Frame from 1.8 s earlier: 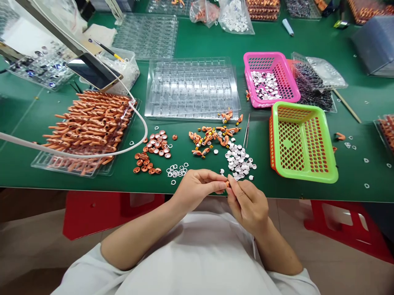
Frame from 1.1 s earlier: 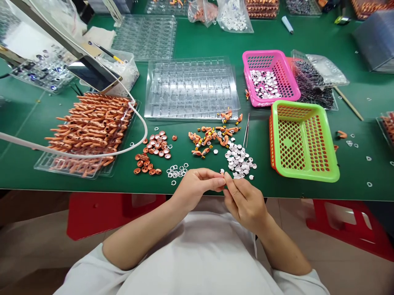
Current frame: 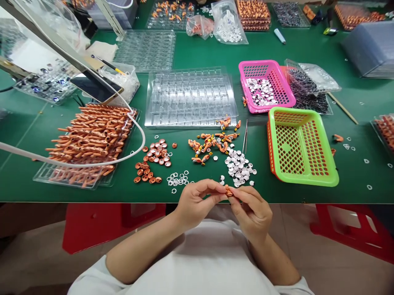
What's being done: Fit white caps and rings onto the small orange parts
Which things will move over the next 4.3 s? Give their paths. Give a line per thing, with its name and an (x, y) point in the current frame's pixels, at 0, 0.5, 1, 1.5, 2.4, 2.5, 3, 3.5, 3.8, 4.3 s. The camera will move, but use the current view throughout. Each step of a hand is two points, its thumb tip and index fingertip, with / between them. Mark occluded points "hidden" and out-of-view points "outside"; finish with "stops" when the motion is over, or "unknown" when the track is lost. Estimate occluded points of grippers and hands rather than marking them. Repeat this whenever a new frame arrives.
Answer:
small orange plastic part: (228, 193) (226, 188) (223, 185) (223, 187) (224, 189) (225, 189) (226, 190) (226, 191) (228, 192) (224, 198)
left hand: (226, 195)/(226, 193) (225, 193)/(227, 190) (225, 191)/(221, 190) (223, 188)/(217, 190) (225, 190)/(225, 189) (225, 191)/(225, 189) (225, 188)/(223, 188) (225, 189)/(224, 190) (226, 199)/(225, 185) (228, 207)/(225, 191)
right hand: (231, 199)/(230, 191) (231, 196)/(228, 185) (230, 197)/(226, 186) (224, 196)/(224, 181) (227, 197)/(224, 182) (228, 197)/(224, 182) (226, 196)/(225, 182) (227, 196)/(223, 183) (229, 197)/(225, 186) (228, 206)/(222, 190)

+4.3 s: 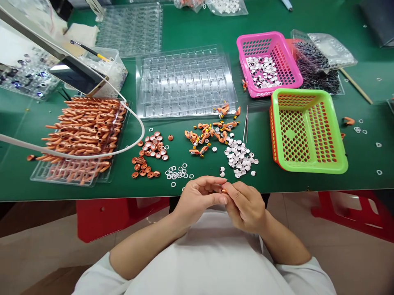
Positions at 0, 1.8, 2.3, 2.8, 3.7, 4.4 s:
small orange plastic part: (223, 190) (42, 173) (53, 163) hidden hidden hidden
orange toy arm with yellow cuff: hidden hidden hidden hidden (193, 148) (206, 173)
left hand: (228, 199)/(225, 183) (50, 171)/(55, 167) (54, 163)/(62, 162) (57, 164)/(57, 160) (181, 177)/(185, 174) (204, 180)/(207, 173)

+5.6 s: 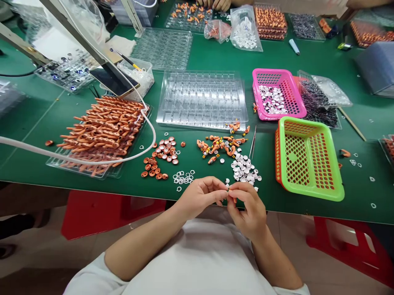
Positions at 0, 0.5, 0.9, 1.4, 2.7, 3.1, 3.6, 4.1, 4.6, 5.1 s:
orange toy arm with yellow cuff: (228, 189) (226, 189) (216, 188) (216, 184) (221, 178) stops
round orange cap piece: hidden hidden hidden hidden (154, 177) (151, 178) (209, 186) (220, 188) (221, 186) (215, 188)
small white cap: hidden hidden hidden hidden hidden (213, 196) (218, 193) (223, 192) (223, 188) (225, 190)
left hand: (229, 194)/(227, 192) (221, 193)/(225, 188) (211, 187)/(217, 184) (192, 180)/(200, 173) (154, 179)/(158, 177) (149, 180)/(152, 181) (206, 189)/(207, 189) (222, 191)/(221, 192) (221, 186)/(224, 185) (215, 190)/(225, 191)
right hand: (231, 198)/(229, 196) (227, 196)/(226, 194) (217, 193)/(214, 189) (214, 186)/(210, 182) (217, 185)/(216, 183) (218, 198)/(214, 194) (219, 193)/(218, 190) (226, 193)/(223, 191) (227, 191)/(225, 189) (226, 198)/(218, 196)

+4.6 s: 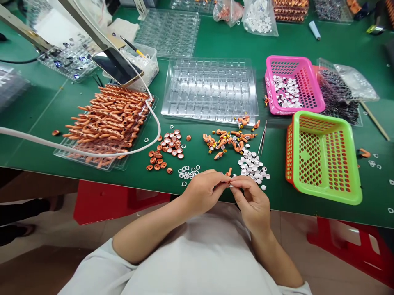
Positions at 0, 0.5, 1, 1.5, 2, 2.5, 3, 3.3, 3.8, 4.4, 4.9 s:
small white cap: (231, 186) (233, 188) (235, 189) (233, 197) (233, 192) (238, 186) (238, 187) (236, 189) (232, 190) (231, 187) (229, 186)
left hand: (228, 183)/(232, 182) (222, 187)/(232, 189) (233, 187)/(232, 183) (233, 184)/(231, 184) (230, 190)/(234, 183) (230, 192)/(233, 183) (230, 191)/(233, 182) (230, 193)/(232, 183) (228, 193)/(236, 186) (228, 190)/(239, 183) (228, 188)/(236, 184)
right hand: (235, 189)/(232, 186) (233, 196)/(225, 194) (238, 194)/(235, 191) (237, 201)/(232, 199) (237, 196)/(236, 193) (240, 188)/(241, 185) (242, 189)/(241, 188) (240, 190)/(240, 192) (234, 190)/(239, 194) (232, 186)/(236, 191) (230, 185)/(234, 189)

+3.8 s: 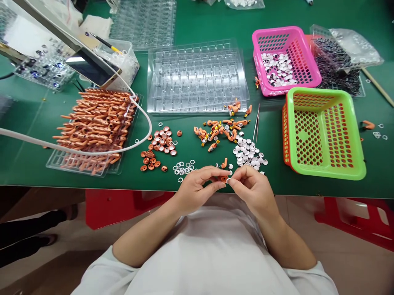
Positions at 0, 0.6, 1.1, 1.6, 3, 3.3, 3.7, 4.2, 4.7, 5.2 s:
round orange cap piece: (224, 179) (224, 177) (223, 177) (221, 179) (220, 186) (220, 188) (221, 189) (220, 189) (221, 181) (220, 182)
small white cap: (228, 180) (226, 177) (224, 177) hidden (221, 185) (221, 187) hidden hidden hidden hidden
left hand: (224, 184)/(231, 175) (224, 181)/(233, 173) (223, 178)/(231, 174) (223, 184)/(229, 176) (220, 190)/(229, 180) (219, 192)/(229, 182) (220, 194)/(230, 183) (221, 194)/(228, 185) (222, 185)/(227, 178) (222, 188)/(224, 179)
right hand: (230, 179)/(235, 183) (227, 176)/(232, 180) (225, 175)/(230, 179) (225, 177)/(231, 179) (226, 186)/(226, 192) (225, 189)/(225, 195) (225, 191)/(226, 196) (224, 191)/(227, 197) (223, 183)/(223, 190) (222, 183)/(223, 190)

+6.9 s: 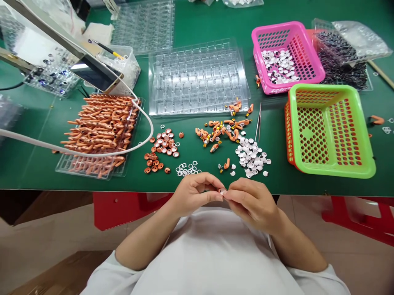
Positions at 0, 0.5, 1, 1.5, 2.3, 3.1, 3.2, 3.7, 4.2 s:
round orange cap piece: (222, 193) (223, 189) (224, 187) (225, 183) (225, 188) (224, 189) (224, 188) (217, 180) (210, 176)
small white cap: (222, 192) (223, 188) (224, 186) (225, 183) hidden hidden hidden (217, 180) (211, 175)
left hand: (223, 198)/(222, 189) (225, 194)/(222, 186) (224, 191)/(223, 182) (226, 185)/(226, 179) (222, 189)/(230, 185) (223, 191)/(229, 187) (222, 190)/(228, 186) (218, 181)/(219, 176) (212, 175)/(212, 172)
right hand: (230, 199)/(223, 197) (231, 195)/(222, 195) (230, 190)/(227, 187) (231, 187)/(227, 184) (230, 188)/(227, 192) (229, 187)/(225, 192) (228, 186)/(223, 189) (233, 182)/(223, 175) (228, 175)/(219, 166)

